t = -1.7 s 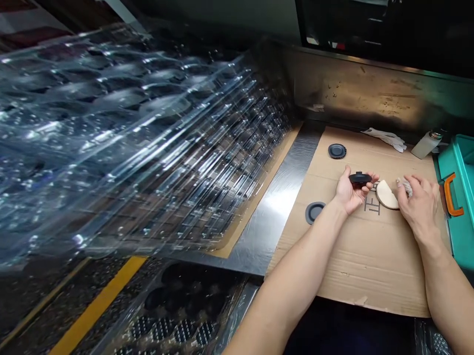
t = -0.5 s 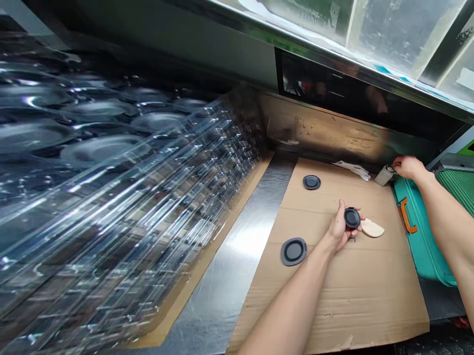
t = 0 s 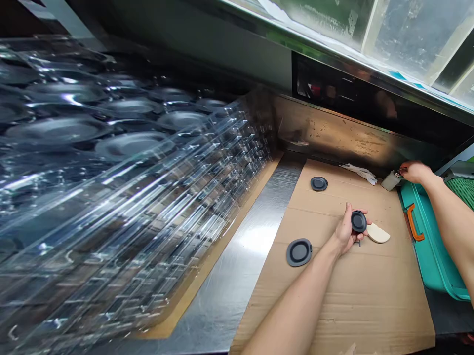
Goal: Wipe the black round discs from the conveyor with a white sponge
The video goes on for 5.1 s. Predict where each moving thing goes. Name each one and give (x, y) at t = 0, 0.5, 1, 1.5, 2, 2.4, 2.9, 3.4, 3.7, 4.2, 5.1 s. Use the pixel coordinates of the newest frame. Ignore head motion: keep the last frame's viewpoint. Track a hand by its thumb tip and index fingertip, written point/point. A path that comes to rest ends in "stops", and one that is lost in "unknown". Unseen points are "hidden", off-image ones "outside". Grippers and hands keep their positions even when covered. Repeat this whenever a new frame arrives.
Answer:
black round disc: (358, 222) (355, 216) (362, 224) (365, 229) (367, 232) (366, 231) (366, 230) (350, 218) (349, 217) (354, 214) (353, 214)
white half-round sponge: (378, 234) (378, 234) (378, 234) (378, 234) (378, 234) (378, 234) (378, 234) (378, 234) (378, 234) (354, 222) (360, 220)
white cloth glove: (401, 173) (409, 162) (371, 219) (371, 223) (372, 226) (370, 224) (370, 223) (390, 220) (390, 221) (398, 237) (398, 237)
left hand: (348, 200)/(366, 212) (349, 204)/(365, 209) (357, 205)/(368, 228) (361, 213)/(366, 235) (364, 215)/(368, 238) (364, 215)/(367, 237) (364, 217)/(367, 236) (343, 209)/(360, 212) (341, 207)/(359, 211) (348, 207)/(359, 205) (347, 208)/(359, 206)
right hand: (402, 172)/(400, 171) (403, 165)/(403, 165) (370, 218)/(365, 218) (369, 223)/(367, 227) (370, 225)/(368, 230) (368, 224)/(366, 227) (369, 225)/(365, 227) (388, 218)/(387, 210) (381, 221)/(382, 212) (356, 226)/(353, 216) (354, 225)/(352, 215)

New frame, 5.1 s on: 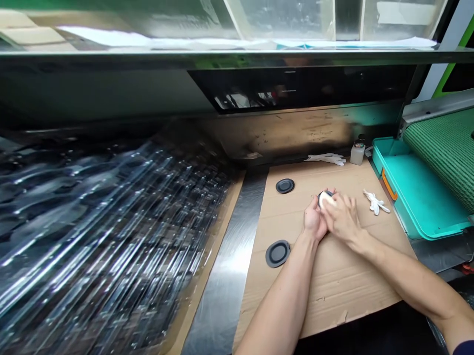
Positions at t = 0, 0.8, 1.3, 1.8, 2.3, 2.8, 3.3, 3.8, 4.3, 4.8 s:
black round disc: (324, 197) (332, 202) (336, 206) (327, 202) (315, 197) (317, 199) (332, 202) (281, 182) (285, 184) (290, 183)
white half-round sponge: (326, 200) (343, 191) (344, 190) (347, 199) stops
white cloth glove: (376, 203) (376, 203) (376, 203) (369, 197) (363, 191) (365, 190) (350, 191) (379, 198) stops
left hand: (317, 194)/(327, 187) (339, 200)/(323, 181) (354, 208)/(322, 178) (345, 203)/(317, 177) (304, 193)/(318, 186) (305, 192)/(317, 190) (327, 191)/(335, 193) (287, 176)/(279, 175) (289, 175)/(286, 178) (294, 191)/(287, 177)
right hand: (326, 207)/(324, 198) (343, 198)/(344, 194) (346, 199)/(344, 193) (351, 191)/(355, 179) (356, 192)/(361, 191) (360, 183)/(357, 182) (350, 191)/(349, 190) (339, 202)/(340, 196) stops

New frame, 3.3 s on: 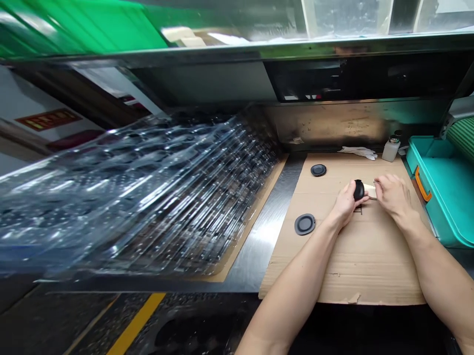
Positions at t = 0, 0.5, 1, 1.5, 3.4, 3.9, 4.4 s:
black round disc: (358, 189) (314, 168) (317, 171) (321, 171) (317, 169) stops
black round disc: hidden hidden hidden hidden outside (370, 177) (350, 187)
white cloth glove: (377, 184) (407, 197) stops
left hand: (355, 178)/(362, 183) (320, 164)/(314, 161) (322, 164)/(319, 167) (323, 179)/(319, 166) outside (380, 181)/(372, 172) (353, 180)/(352, 182)
right hand: (378, 184)/(375, 184) (365, 194)/(366, 190) stops

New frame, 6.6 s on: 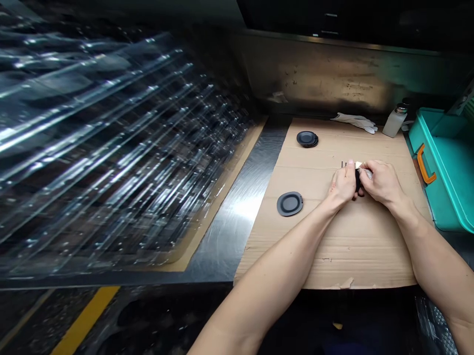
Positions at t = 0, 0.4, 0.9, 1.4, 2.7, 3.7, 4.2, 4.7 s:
black round disc: (358, 180) (356, 180) (359, 181) (346, 172) (335, 163) (349, 177) (348, 175) (337, 174)
white cloth glove: (366, 173) (365, 174) (373, 168) (382, 161) hidden (377, 170) (375, 169) (377, 166)
left hand: (354, 157)/(364, 183) (353, 158)/(363, 184) (354, 159)/(362, 185) (338, 161)/(356, 166) (331, 160)/(344, 153) (350, 167)/(360, 170) (349, 167)/(357, 170) (344, 161)/(351, 163)
right hand: (362, 171)/(359, 174) (361, 173)/(358, 174) (362, 172)/(358, 175) (374, 157)/(368, 159) unknown

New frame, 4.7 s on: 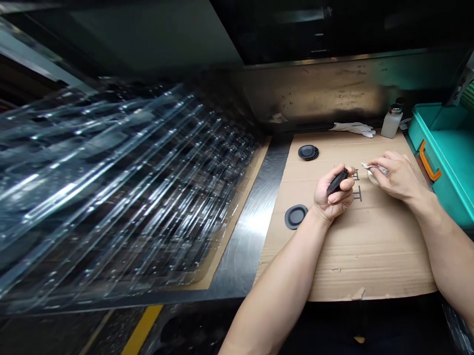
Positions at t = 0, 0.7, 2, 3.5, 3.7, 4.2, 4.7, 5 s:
black round disc: (337, 181) (340, 167) (352, 171) (343, 166) (349, 165) stops
white half-round sponge: (373, 177) (377, 155) (358, 183) (370, 166) (368, 174) (363, 193) stops
white cloth glove: (375, 169) hidden (411, 181) (411, 181) (411, 181) (411, 181) (385, 162) (381, 165)
left hand: (343, 167)/(348, 169) (330, 162)/(342, 155) (345, 164)/(355, 161) (353, 162)/(344, 151) (368, 172)/(337, 139) (364, 170)/(333, 138) (362, 167)/(338, 140) (357, 164)/(336, 141)
right hand: (372, 169)/(367, 168) (371, 168)/(368, 159) (355, 180)/(353, 175) (368, 163)/(369, 159) (362, 173)/(363, 172) (371, 170)/(374, 178) (389, 165)/(387, 164) (380, 165)/(378, 164)

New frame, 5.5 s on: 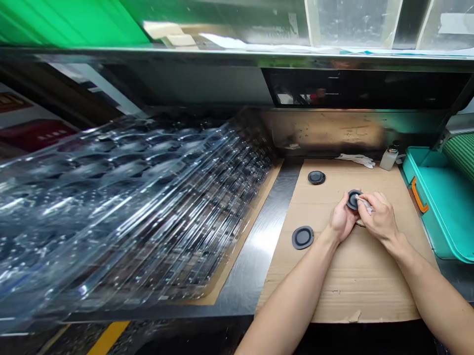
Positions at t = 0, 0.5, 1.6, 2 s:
black round disc: (355, 200) (356, 199) (342, 192) (349, 197)
white half-round sponge: (361, 223) hidden (364, 193) (349, 199)
white cloth glove: (364, 202) (358, 208) (395, 208) (395, 208)
left hand: (348, 191)/(361, 190) (349, 192)/(359, 193) (332, 187)/(344, 183) (342, 190)/(354, 186)
right hand: (362, 200)/(358, 199) (357, 207)/(353, 206) (361, 205)/(364, 194) (353, 207)/(349, 198)

